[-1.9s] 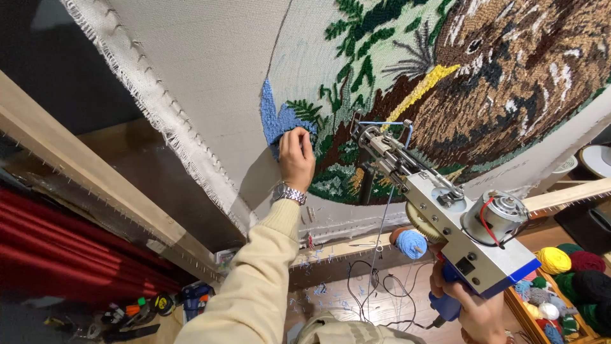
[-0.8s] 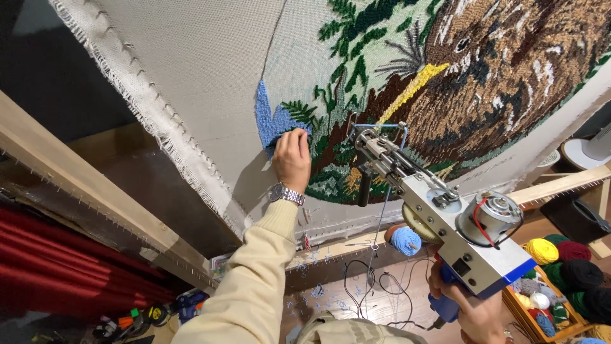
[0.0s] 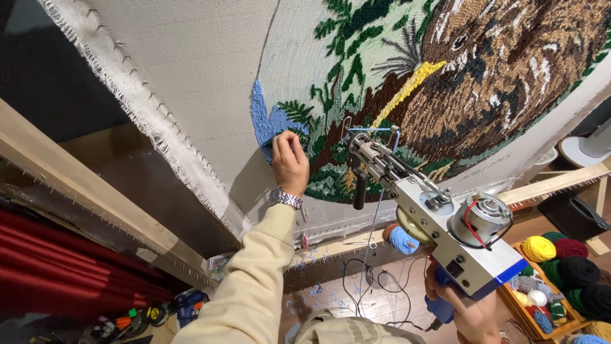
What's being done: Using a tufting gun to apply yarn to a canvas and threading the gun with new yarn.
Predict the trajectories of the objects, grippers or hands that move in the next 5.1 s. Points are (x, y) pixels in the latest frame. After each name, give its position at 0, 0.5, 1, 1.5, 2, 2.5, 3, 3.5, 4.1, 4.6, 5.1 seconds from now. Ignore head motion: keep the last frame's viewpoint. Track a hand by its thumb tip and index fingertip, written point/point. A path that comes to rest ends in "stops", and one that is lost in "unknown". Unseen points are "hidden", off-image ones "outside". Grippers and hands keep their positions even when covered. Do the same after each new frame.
tufting gun: (440, 222) (431, 222) (422, 219) (414, 217) (411, 211) (399, 209) (392, 206) (375, 198) (379, 188) (378, 187) (379, 181)
light blue yarn strand: (376, 215) (376, 215) (353, 217) (339, 218) (332, 216) (338, 213) (338, 210) (330, 202) (337, 193) (346, 194) (354, 197)
left hand: (293, 139)/(295, 138) (323, 151)/(320, 156) (364, 195)/(366, 195) (356, 198)/(354, 201) (349, 204)/(340, 199) (352, 187)/(348, 182) (349, 183)/(344, 182) (339, 173)/(340, 177) (339, 166)/(333, 172) (335, 166)/(329, 169) (322, 162)/(329, 163)
right hand: (433, 279)/(427, 251) (429, 281)/(423, 251) (428, 280)/(415, 249) (417, 278)/(410, 247) (415, 273)/(404, 241) (400, 266)/(396, 243) (390, 261)/(386, 236) (376, 247)/(380, 213) (387, 231)/(403, 194) (387, 234)/(393, 204) (388, 228)/(395, 199)

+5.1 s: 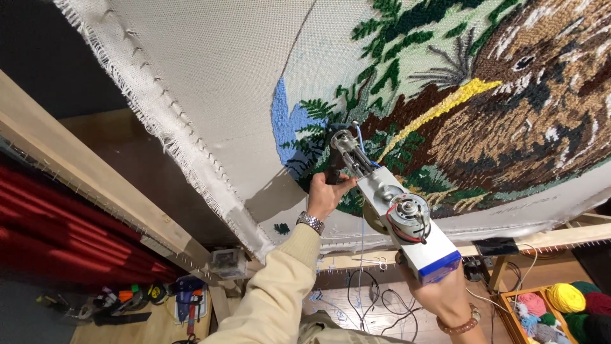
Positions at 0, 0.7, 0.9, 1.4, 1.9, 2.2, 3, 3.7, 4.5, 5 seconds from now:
tufting gun: (393, 208) (391, 203) (394, 201) (416, 208) (463, 236) (464, 240) (458, 251) (438, 267) (375, 249) (359, 234)
light blue yarn strand: (363, 225) (357, 224) (357, 211) (364, 218) (360, 241) (371, 241) (360, 251) (344, 266) (323, 253) (318, 242)
left hand: (334, 175)/(342, 178) (350, 175)/(342, 180) (352, 174)/(346, 179) (369, 190)/(372, 175) (386, 207)/(390, 211) (387, 216)/(394, 206) (364, 236)/(372, 221) (358, 240)/(362, 235) (328, 215)/(319, 219) (319, 201)/(312, 205)
right hand: (397, 266)/(409, 234) (393, 263)/(405, 234) (397, 261)/(405, 236) (419, 271)/(430, 243) (467, 299)/(456, 261) (467, 299)/(459, 281) (462, 327)/(459, 292) (431, 323)/(434, 320) (362, 300)/(375, 299) (344, 284)/(363, 261)

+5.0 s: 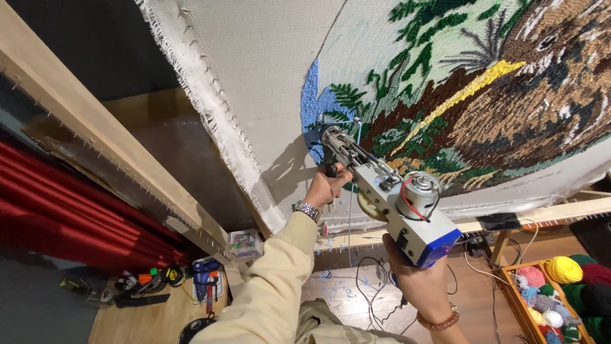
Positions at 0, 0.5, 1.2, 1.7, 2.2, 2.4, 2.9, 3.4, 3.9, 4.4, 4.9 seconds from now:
tufting gun: (393, 203) (385, 201) (384, 197) (386, 189) (395, 190) (415, 200) (434, 216) (415, 215) (409, 207) (391, 191) (396, 182)
light blue yarn strand: (349, 212) (347, 210) (344, 203) (346, 199) (345, 199) (352, 213) (374, 221) (367, 222) (363, 215) stops
left hand: (350, 175)/(344, 178) (347, 172)/(339, 168) (344, 165)/(338, 162) (344, 160)/(339, 155) (350, 162)/(340, 163) (359, 172)/(355, 167) (376, 185)/(368, 185) (369, 189)/(362, 191) (366, 183)/(357, 185) (352, 166)/(343, 166) (354, 159)/(343, 162)
right hand: (384, 244)/(401, 224) (413, 243)/(390, 228) (371, 238)/(393, 214) (375, 231)/(393, 208) (384, 234)/(395, 221) (405, 247)/(411, 238) (422, 262)/(425, 251) (406, 261)/(414, 251) (400, 249)/(406, 246) (384, 228)/(399, 206) (386, 222)/(403, 201)

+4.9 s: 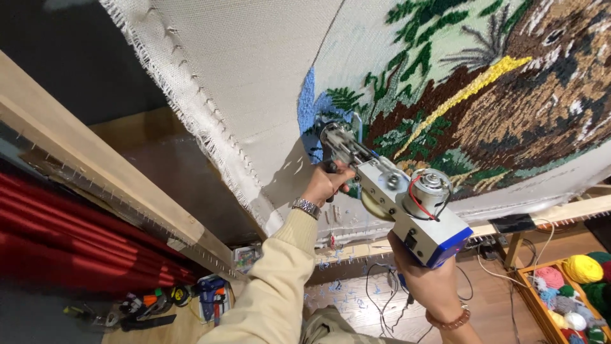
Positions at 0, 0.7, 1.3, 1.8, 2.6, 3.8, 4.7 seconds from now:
tufting gun: (398, 197) (418, 209) (445, 235) (430, 244) (291, 255) (281, 271) (287, 279)
light blue yarn strand: (362, 229) (355, 229) (376, 245) (357, 246) hidden hidden hidden
left hand: (353, 173)/(341, 177) (368, 191)/(367, 189) (382, 208)/(384, 211) (362, 216)/(368, 213) (247, 263)/(248, 274) (241, 268)/(244, 257) (242, 270)/(251, 259)
right hand: (390, 242)/(407, 218) (417, 261)/(420, 244) (439, 286)/(446, 276) (449, 298)/(444, 273) (322, 158)/(325, 157) (322, 155)/(324, 157) (307, 152)/(307, 154)

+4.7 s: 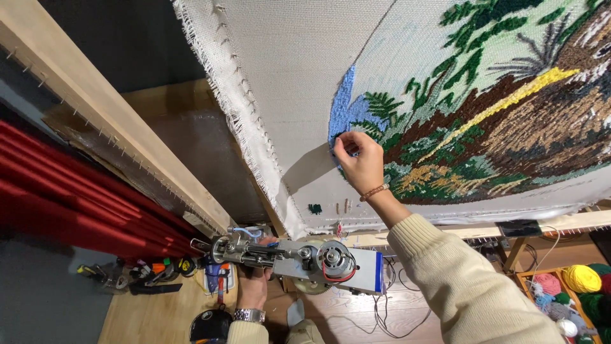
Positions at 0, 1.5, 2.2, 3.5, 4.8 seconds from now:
tufting gun: (304, 263) (401, 252) (416, 286) (390, 314) (379, 324)
left hand: (262, 251)/(270, 240) (365, 245)/(365, 256) (381, 288)/(379, 298) (355, 311)/(350, 305) (336, 328)/(336, 324)
right hand: (338, 142)/(337, 144) (452, 306)/(460, 286) (446, 342)/(451, 331) outside/(420, 342) outside/(412, 342)

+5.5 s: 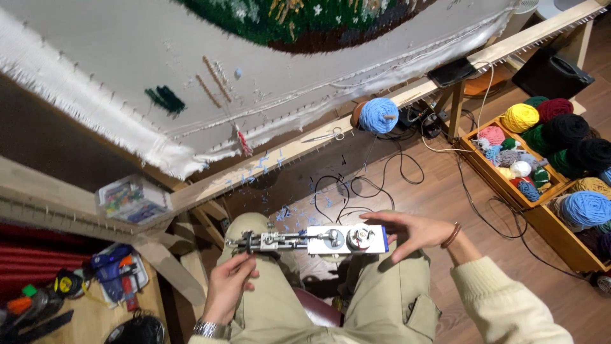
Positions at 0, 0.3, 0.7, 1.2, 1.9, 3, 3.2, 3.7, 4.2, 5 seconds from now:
light blue yarn ball on wooden spindle: (378, 116) (378, 116) (378, 116) (378, 116) (378, 116) (378, 116) (385, 136) (382, 178) stops
light blue yarn strand: hidden hidden hidden (401, 100) (358, 132) (335, 138) (319, 160) (331, 174) (342, 163) (374, 120)
left hand: (254, 261)/(251, 252) (243, 254)/(245, 250) unknown
right hand: (394, 257)/(366, 214) (397, 153)/(394, 154) (379, 122)/(382, 112) (402, 101)/(396, 108) (357, 144)/(354, 154) (431, 72)/(428, 75) (405, 105)/(404, 108) (408, 151)/(406, 153) (438, 132)/(441, 134) (515, 40)/(522, 36)

